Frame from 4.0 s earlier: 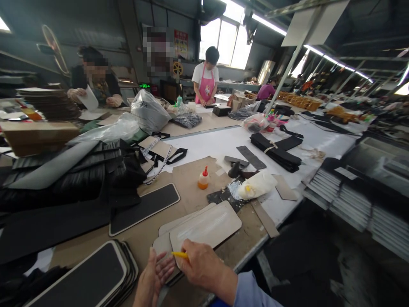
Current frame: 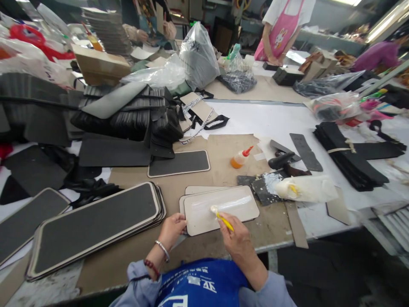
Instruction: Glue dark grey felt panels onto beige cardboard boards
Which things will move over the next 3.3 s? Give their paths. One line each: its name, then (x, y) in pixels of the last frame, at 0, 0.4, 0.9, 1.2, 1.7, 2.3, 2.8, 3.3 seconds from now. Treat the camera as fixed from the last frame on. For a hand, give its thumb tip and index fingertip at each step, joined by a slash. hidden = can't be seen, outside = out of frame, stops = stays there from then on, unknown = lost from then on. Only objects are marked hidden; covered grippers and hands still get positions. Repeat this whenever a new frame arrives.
yellow-handled glue brush: (223, 219) (206, 217) (212, 209) (222, 202) (262, 213) (251, 229) (227, 242) (255, 218)
right hand: (222, 222)/(218, 215) (209, 216)/(205, 213) (210, 209)/(207, 205) (224, 200)/(220, 199) (258, 213)/(255, 207) (252, 233)/(247, 225) (230, 244)/(225, 235) (255, 219)/(250, 212)

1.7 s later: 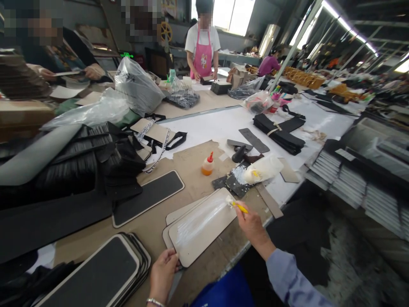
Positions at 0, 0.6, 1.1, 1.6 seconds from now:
yellow-handled glue brush: (238, 206) (235, 226) (219, 251) (235, 213)
right hand: (236, 208)/(232, 204) (236, 229)/(231, 224) (222, 251)/(215, 245) (235, 215)/(230, 210)

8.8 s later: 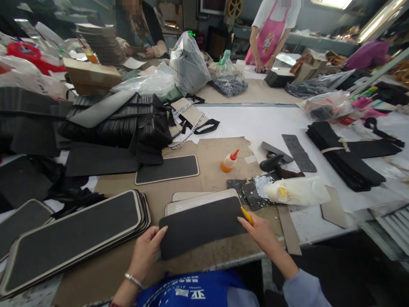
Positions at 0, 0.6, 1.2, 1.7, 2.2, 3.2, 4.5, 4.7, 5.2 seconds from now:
yellow-handled glue brush: (247, 216) (239, 206) (240, 206) (240, 205) (240, 204) (246, 207) (239, 207) (235, 206) (236, 203)
beige cardboard board: (204, 206) (204, 206) (204, 206) (204, 206) (204, 206) (206, 215) (193, 220) stops
dark grey felt panel: (202, 226) (205, 214) (206, 213) (205, 214) (205, 214) (207, 214) (194, 220) stops
left hand: (169, 228)/(163, 239) (172, 214)/(169, 223) (173, 213)/(170, 223) (174, 213)/(171, 222) (174, 213)/(171, 222) (163, 227)/(167, 224) (161, 232)/(157, 239) (161, 233)/(157, 238) (160, 230)/(160, 235)
right hand: (239, 218)/(242, 222) (240, 209)/(241, 212) (240, 208)/(240, 212) (240, 208)/(240, 211) (240, 208)/(240, 210) (243, 210)/(244, 211) (236, 210)/(236, 212) (233, 209)/(234, 210) (228, 207)/(234, 213)

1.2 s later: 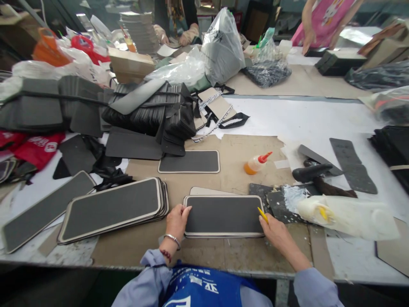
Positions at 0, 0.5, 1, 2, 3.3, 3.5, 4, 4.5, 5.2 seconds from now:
yellow-handled glue brush: (263, 215) (263, 214) (263, 213) (270, 218) (262, 217) (257, 214) (259, 212) (256, 212) (268, 216)
beige cardboard board: (224, 217) (224, 217) (224, 217) (225, 219) (211, 221) (211, 221) (213, 219) (211, 219) (209, 221)
dark grey felt panel: (224, 215) (223, 216) (223, 217) (225, 217) (211, 220) (211, 220) (214, 219) (211, 219) (210, 221)
left hand: (191, 207)/(187, 216) (191, 207)/(188, 215) (192, 208)/(188, 215) (180, 218)/(184, 216) (178, 224)/(174, 229) (178, 225)/(174, 228) (177, 221)/(176, 225) (178, 220)/(179, 224) (170, 222)/(171, 224)
right hand: (262, 218)/(262, 222) (262, 218)/(262, 220) (263, 218)/(262, 220) (266, 221)/(266, 222) (259, 219)/(257, 220) (254, 217)/(255, 218) (249, 214)/(255, 222) (248, 215)/(254, 222) (256, 220)/(263, 227)

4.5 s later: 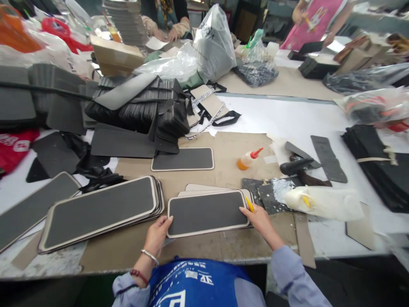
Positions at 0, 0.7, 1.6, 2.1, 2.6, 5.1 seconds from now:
yellow-handled glue brush: (249, 205) (261, 207) (153, 185) (153, 187) (206, 198) (320, 206)
beige cardboard board: (208, 213) (210, 214) (105, 209) (101, 211) stops
dark grey felt panel: (208, 213) (210, 214) (106, 208) (101, 210) stops
left hand: (176, 217)/(176, 221) (168, 219)/(169, 221) unknown
right hand: (242, 208)/(248, 214) (250, 211)/(256, 218) (142, 190)/(150, 195) (144, 191)/(151, 196) (207, 185)/(203, 194) (276, 163)/(275, 161)

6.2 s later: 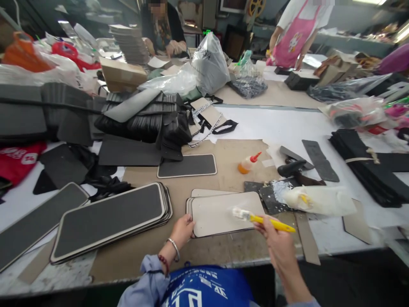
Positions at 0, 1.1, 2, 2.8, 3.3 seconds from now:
yellow-handled glue brush: (263, 221) (278, 213) (220, 232) (217, 216) (266, 209)
right hand: (264, 219)/(261, 217) (275, 210)/(273, 209) (219, 231)/(217, 228) (217, 215)/(214, 213) (266, 209)/(264, 207)

